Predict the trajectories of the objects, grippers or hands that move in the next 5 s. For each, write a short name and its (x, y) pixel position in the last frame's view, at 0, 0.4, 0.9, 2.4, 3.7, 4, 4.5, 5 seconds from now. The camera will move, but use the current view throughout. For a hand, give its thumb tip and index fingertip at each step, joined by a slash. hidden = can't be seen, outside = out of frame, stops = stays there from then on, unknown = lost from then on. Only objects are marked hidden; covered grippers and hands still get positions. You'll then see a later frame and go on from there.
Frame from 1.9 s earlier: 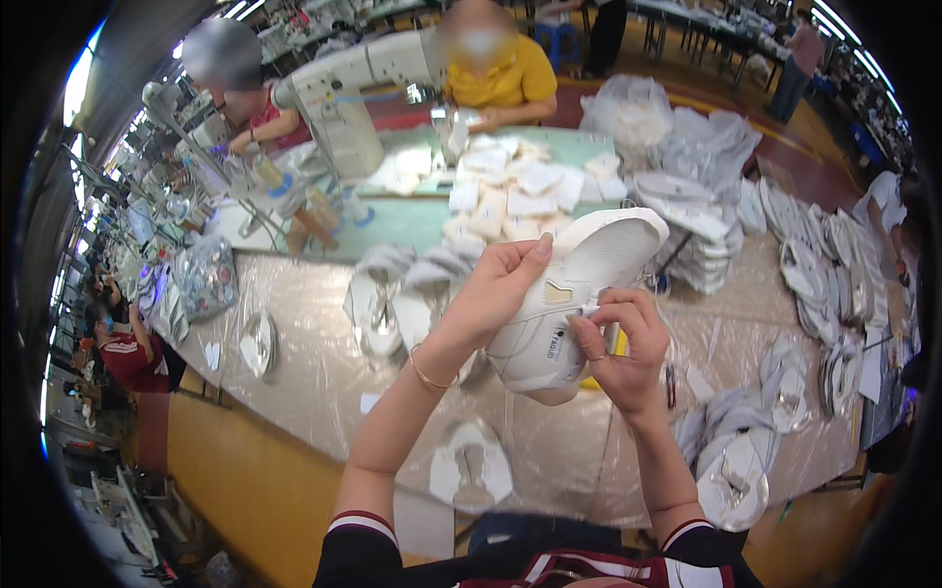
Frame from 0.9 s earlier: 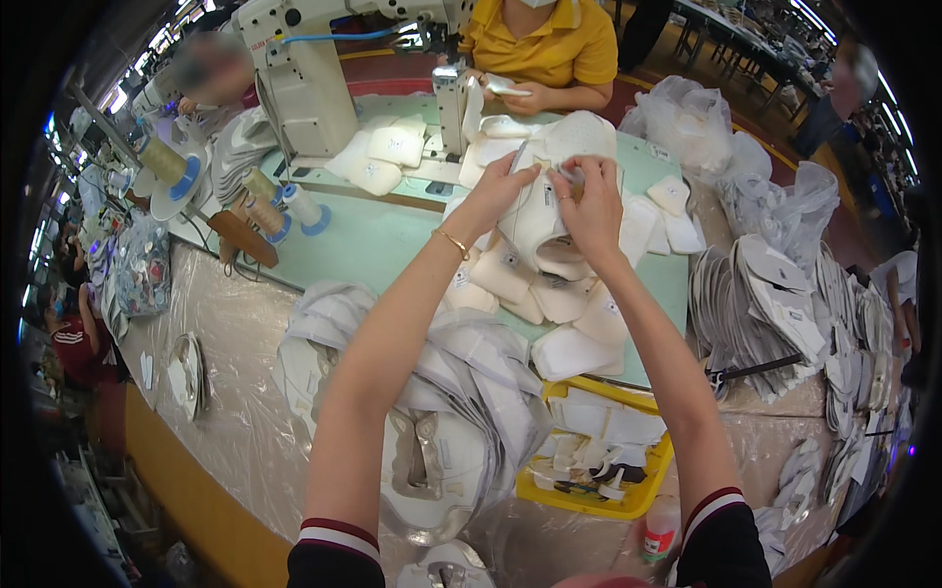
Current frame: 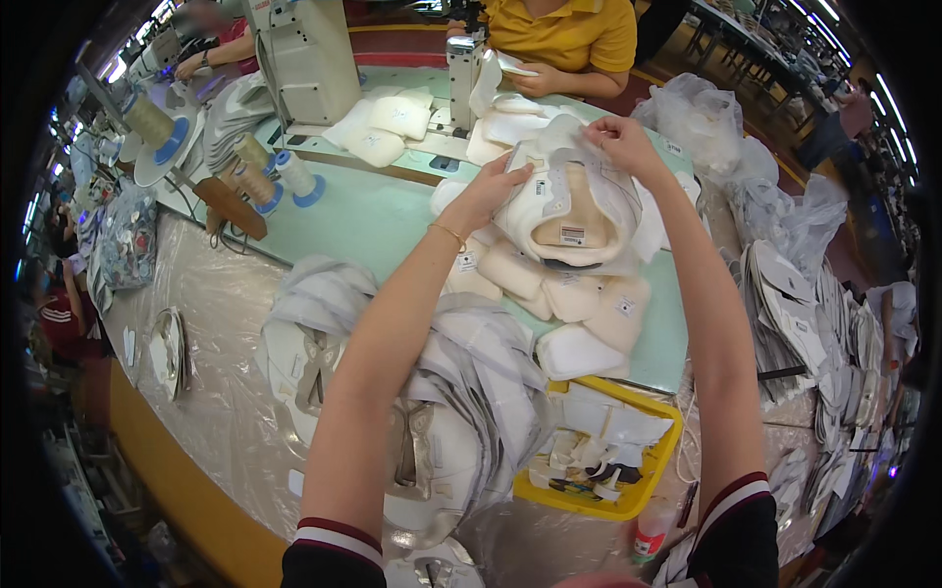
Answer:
white shoe upper: (570, 198) (559, 192) (512, 182) (565, 195) (562, 188) (555, 192) stops
curved gray fabric strip: hidden hidden hidden (715, 262) (675, 290) stops
left hand: (531, 164)/(530, 156) (500, 221)/(517, 166) (491, 143)/(497, 149) (521, 166)/(520, 157) (527, 143)/(527, 143) (511, 140)/(493, 132) (507, 142)/(496, 132) (493, 140)/(504, 134)
right hand: (580, 142)/(584, 133) (605, 129)/(603, 112) (672, 512)/(680, 496) (744, 272)/(743, 243) (670, 317)/(660, 323) (675, 321)/(670, 323) stops

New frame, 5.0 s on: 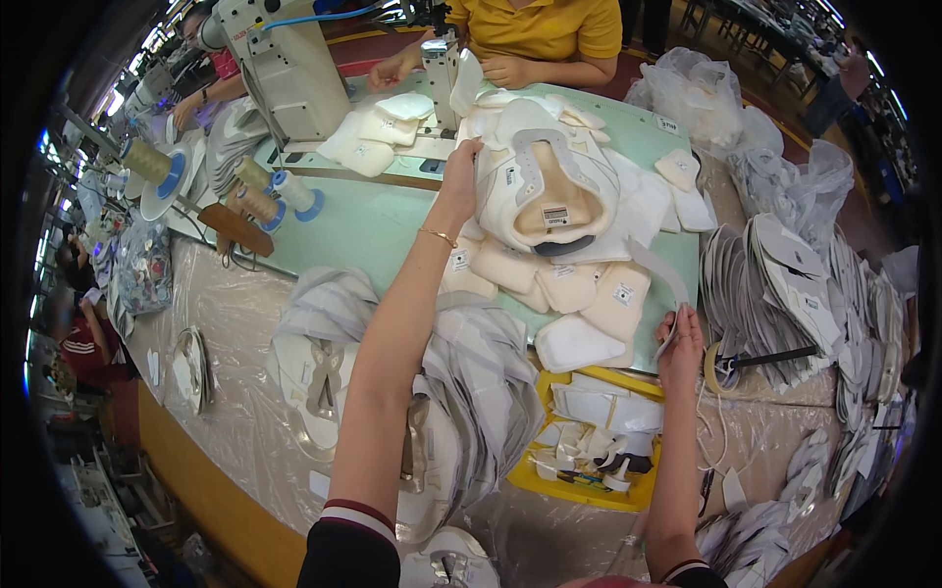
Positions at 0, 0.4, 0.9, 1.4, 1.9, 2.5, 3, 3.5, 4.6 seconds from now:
white shoe upper: (546, 184) (548, 183) (557, 183) (557, 189) (563, 188) (554, 194) (556, 198) (553, 207) (554, 207)
curved gray fabric strip: (668, 273) (668, 274) (651, 309) (651, 309) (651, 309) (656, 297) (663, 286) (663, 281) (663, 278)
left hand: (480, 143)/(492, 135) (479, 141)/(494, 143) (510, 149)/(516, 134) (540, 153)/(547, 138) (522, 147)/(526, 142) (496, 141)/(513, 148) (499, 142)/(517, 149) (500, 162)/(513, 167) (500, 159)/(510, 167)
right hand: (684, 310)/(678, 308) (684, 309)/(678, 310) (662, 314)/(686, 292) (549, 142)/(556, 131) (644, 171)/(640, 171) (655, 325)/(671, 316) (656, 311)/(672, 310) stops

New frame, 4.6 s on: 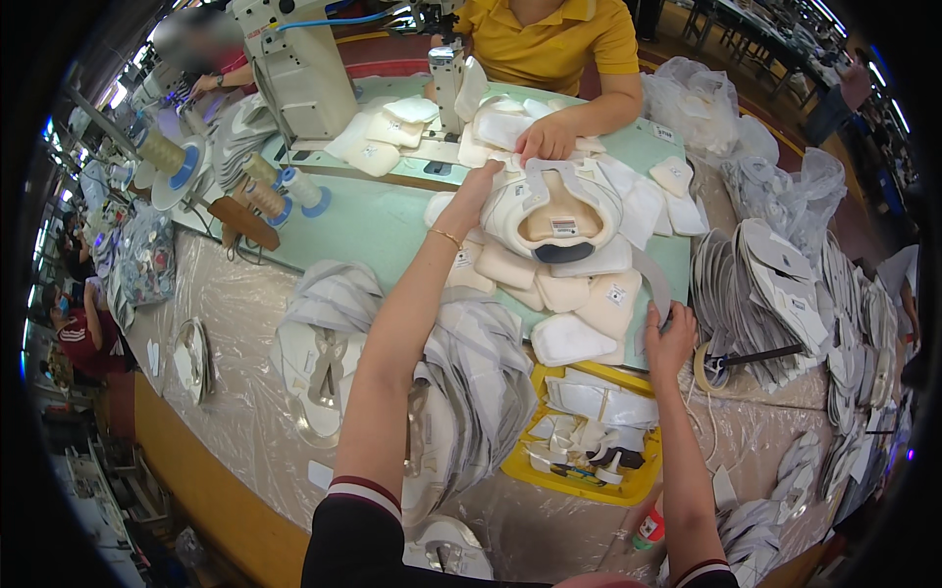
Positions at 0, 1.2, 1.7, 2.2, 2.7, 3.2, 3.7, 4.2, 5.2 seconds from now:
white shoe upper: (552, 210) (549, 209) (570, 164) outside hidden hidden hidden hidden (117, 521)
curved gray fabric strip: (655, 279) (655, 280) (647, 277) (682, 342) (624, 526) (624, 526) (624, 526) hidden hidden
left hand: (501, 163)/(510, 171) (517, 171)/(510, 173) (569, 143)/(561, 123) unknown
right hand: (654, 309)/(668, 306) (652, 309)/(665, 308) (645, 308)/(658, 305) (682, 351)/(679, 347) outside unknown

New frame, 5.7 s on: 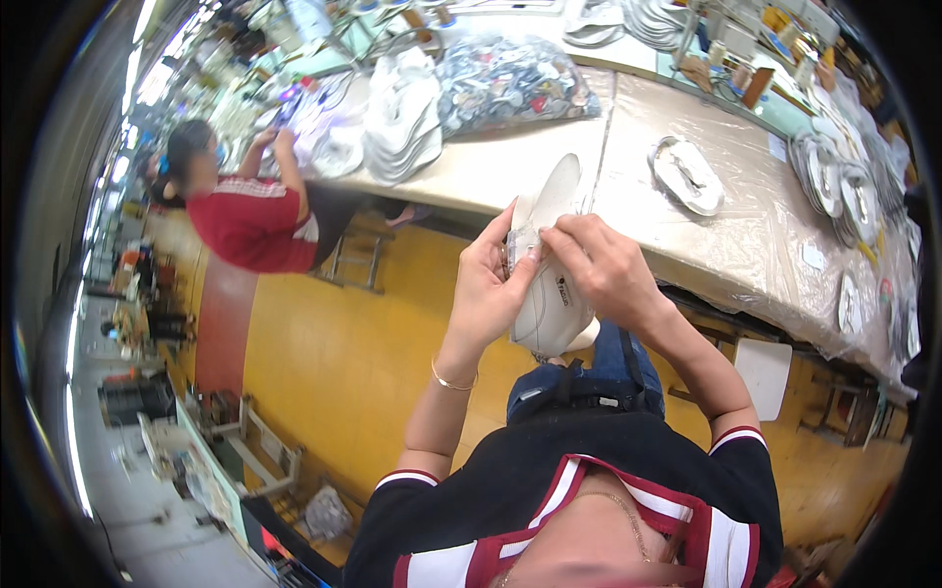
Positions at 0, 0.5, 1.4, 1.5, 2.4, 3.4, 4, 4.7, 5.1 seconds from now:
white shoe upper: (548, 265) (554, 119) (600, 112) (576, 89) (587, 19) (587, 24) stops
left hand: (540, 249)/(524, 200) (502, 121)/(508, 100) (567, 86)/(577, 85) (540, 68)/(548, 67) (576, 12)/(562, 7) (579, 33)/(573, 18) (579, 31)/(578, 17) (579, 30)/(578, 17) (571, 13)/(572, 12)
right hand: (567, 255)/(552, 230) (626, 92)/(634, 73) (639, 113)/(626, 114) (615, 98)/(603, 96) (598, 5)/outside (608, 22)/(614, 20) (607, 22)/(615, 20) (602, 31)/(622, 29) (601, 33)/(618, 37)

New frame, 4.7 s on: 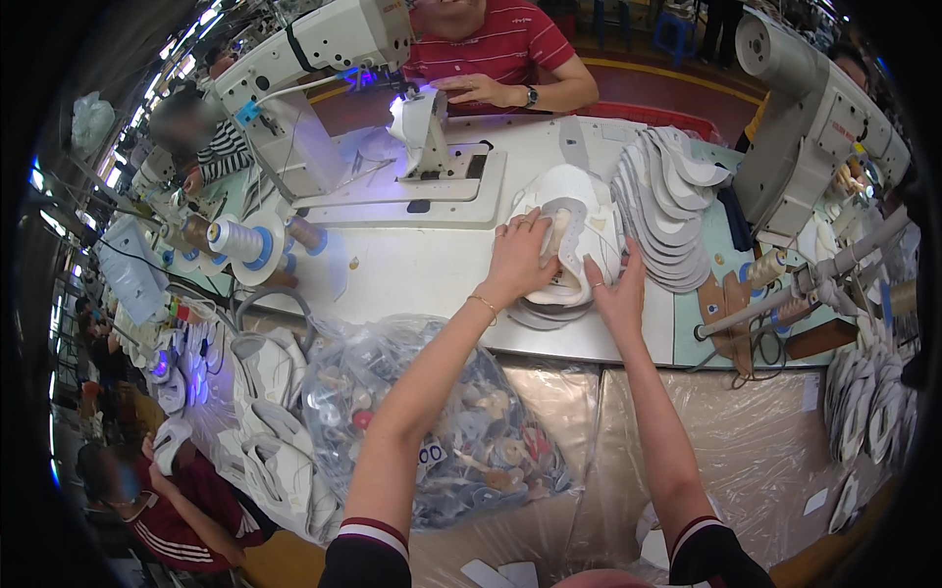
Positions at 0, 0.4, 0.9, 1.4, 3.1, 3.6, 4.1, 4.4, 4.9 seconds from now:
white shoe upper: (564, 235) (561, 240) (541, 234) (378, 215) hidden (907, 326) (904, 335) stops
left hand: (549, 252)/(547, 219) (532, 207)/(534, 202) (479, 209)/(477, 204) (378, 443)/(385, 437) (718, 565)/(731, 542) (751, 481)/(743, 455) (747, 481)/(742, 453) (754, 469)/(747, 442) (781, 443)/(774, 419)
right hand: (592, 260)/(628, 240) (589, 259)/(614, 247) (567, 240)/(572, 234) (423, 213)/(414, 205) unknown

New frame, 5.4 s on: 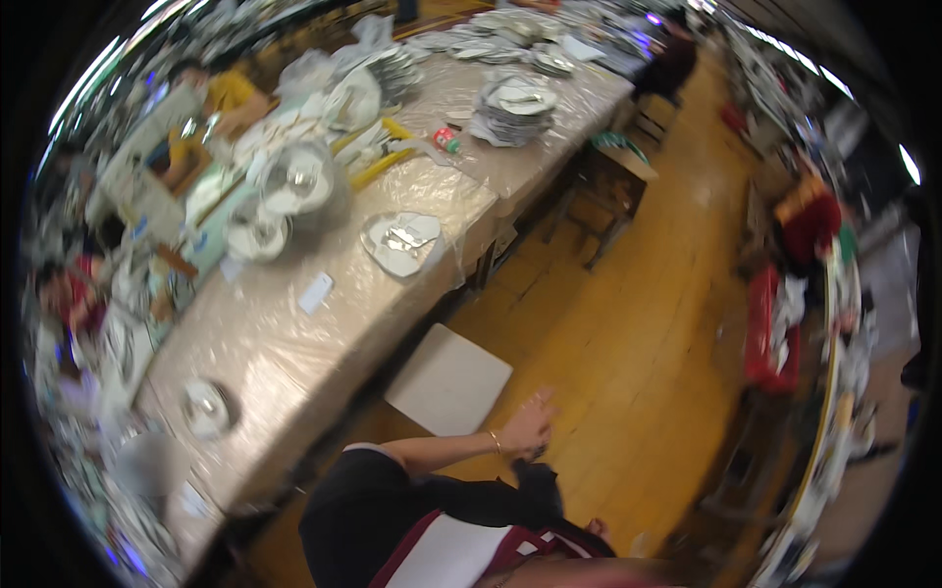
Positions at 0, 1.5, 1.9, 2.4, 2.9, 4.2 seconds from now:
curved gray fabric strip: (418, 147) (389, 147) (393, 135) (393, 135) (393, 135) hidden
left hand: (547, 424)/(553, 407) (363, 157)/(368, 164) (526, 206)/(511, 200) (483, 165)/(478, 166) (449, 144)/(434, 147) (583, 111)/(579, 106)
right hand: (591, 521)/(590, 521) (639, 285)/(639, 287) (620, 171)/(621, 174) (580, 156)/(579, 144) (592, 138)/(590, 139) (535, 87)/(531, 86)

